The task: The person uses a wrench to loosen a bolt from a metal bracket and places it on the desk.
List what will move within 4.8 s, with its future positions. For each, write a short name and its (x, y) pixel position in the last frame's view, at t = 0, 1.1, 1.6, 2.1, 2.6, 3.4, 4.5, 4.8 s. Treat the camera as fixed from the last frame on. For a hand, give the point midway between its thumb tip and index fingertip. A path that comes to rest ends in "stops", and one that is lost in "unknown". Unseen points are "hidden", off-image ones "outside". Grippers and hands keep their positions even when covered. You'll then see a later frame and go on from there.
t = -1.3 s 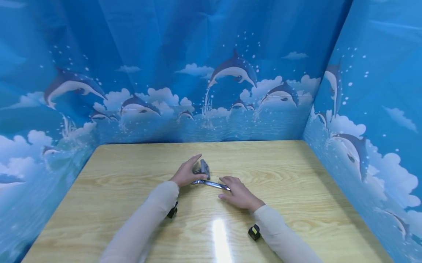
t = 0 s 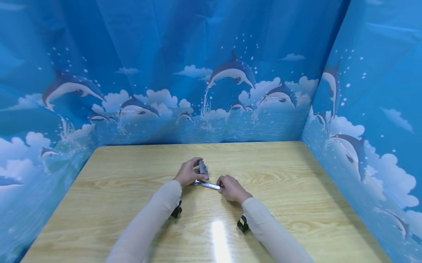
silver combination wrench: (218, 188) (236, 191) (236, 193) (229, 195) (223, 199) (218, 204) (223, 201) (226, 200)
gray metal bracket with bolt: (202, 169) (186, 160) (186, 166) (193, 172) (197, 172) (197, 172) (201, 178) (202, 181)
left hand: (205, 167) (187, 158) (186, 163) (193, 170) (199, 171) (199, 171) (202, 176) (201, 178)
right hand: (217, 190) (236, 193) (235, 195) (227, 197) (221, 200) (213, 204) (218, 201) (220, 201)

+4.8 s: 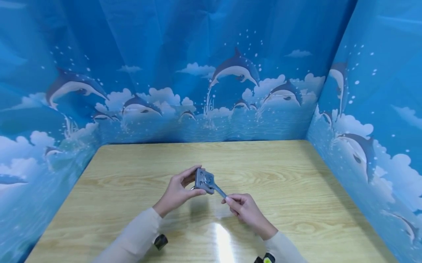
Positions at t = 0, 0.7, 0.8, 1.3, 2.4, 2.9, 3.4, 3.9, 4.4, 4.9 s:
silver combination wrench: (229, 200) (234, 185) (235, 182) (229, 174) (243, 184) (224, 199) (220, 206) (219, 208) (218, 206) (222, 205)
gray metal bracket with bolt: (204, 181) (206, 189) (207, 190) (211, 197) (201, 177) stops
left hand: (203, 178) (205, 184) (206, 186) (210, 193) (201, 176) stops
right hand: (223, 201) (227, 188) (228, 185) (226, 177) (237, 184) (219, 198) (213, 202) stops

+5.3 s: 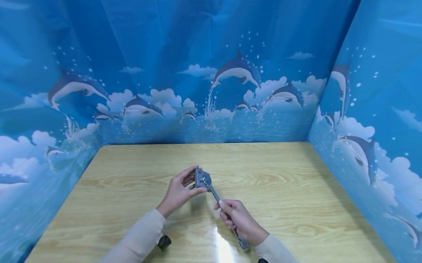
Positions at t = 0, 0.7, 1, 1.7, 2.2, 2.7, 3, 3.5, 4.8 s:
silver combination wrench: (223, 207) (233, 193) (235, 183) (230, 177) (248, 181) (241, 195) (234, 202) (222, 203) (223, 202)
gray metal bracket with bolt: (202, 180) (205, 188) (208, 193) (214, 205) (207, 191) (201, 178) (198, 177) (198, 175) (200, 178)
left hand: (202, 178) (203, 184) (207, 188) (213, 198) (205, 186) (199, 175) (197, 175) (199, 174) (201, 177)
right hand: (216, 206) (227, 195) (228, 187) (226, 182) (242, 183) (237, 195) (227, 201) (216, 201) (215, 199)

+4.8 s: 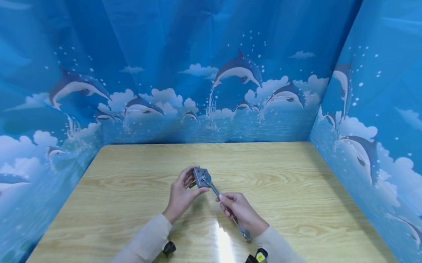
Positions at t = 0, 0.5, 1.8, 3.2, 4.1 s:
silver combination wrench: (224, 202) (234, 189) (236, 176) (221, 209) (218, 212)
gray metal bracket with bolt: (201, 178) (205, 184) (211, 198) (200, 180) (201, 182)
left hand: (202, 177) (203, 182) (209, 194) (202, 178) (203, 180)
right hand: (216, 199) (226, 189) (231, 180) (214, 204) (211, 205)

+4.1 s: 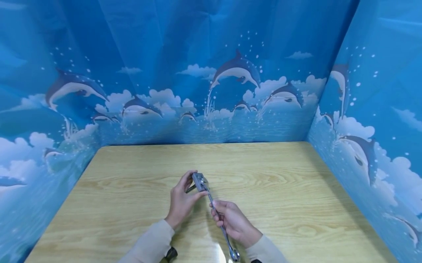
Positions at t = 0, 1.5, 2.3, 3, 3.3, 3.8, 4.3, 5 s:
silver combination wrench: (217, 213) (230, 179) (229, 176) (245, 182) (243, 198) (223, 210) (218, 213) (224, 212)
gray metal bracket with bolt: (199, 183) (206, 191) (217, 205) (209, 191) (205, 184) stops
left hand: (201, 181) (205, 189) (215, 201) (209, 189) (206, 182) stops
right hand: (209, 206) (223, 182) (223, 184) (237, 183) (233, 190) (215, 200) (210, 201) (215, 203)

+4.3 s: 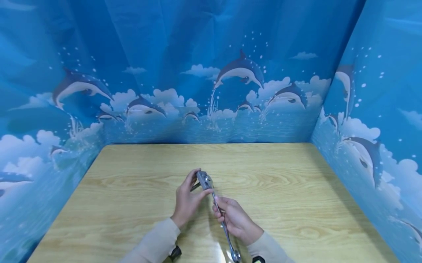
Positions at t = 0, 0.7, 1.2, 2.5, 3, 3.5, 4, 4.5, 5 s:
silver combination wrench: (220, 213) (226, 212) (235, 191) (239, 182) (252, 186) (248, 198) (236, 203) (225, 205) (222, 207)
gray metal bracket with bolt: (204, 181) (205, 182) (210, 188) (213, 204) (207, 192) (203, 184) (201, 178) stops
left hand: (206, 179) (207, 181) (209, 185) (213, 200) (206, 188) (203, 181) (201, 176) stops
right hand: (212, 201) (217, 202) (227, 192) (232, 187) (243, 175) (240, 189) (228, 200) (220, 204) (217, 205)

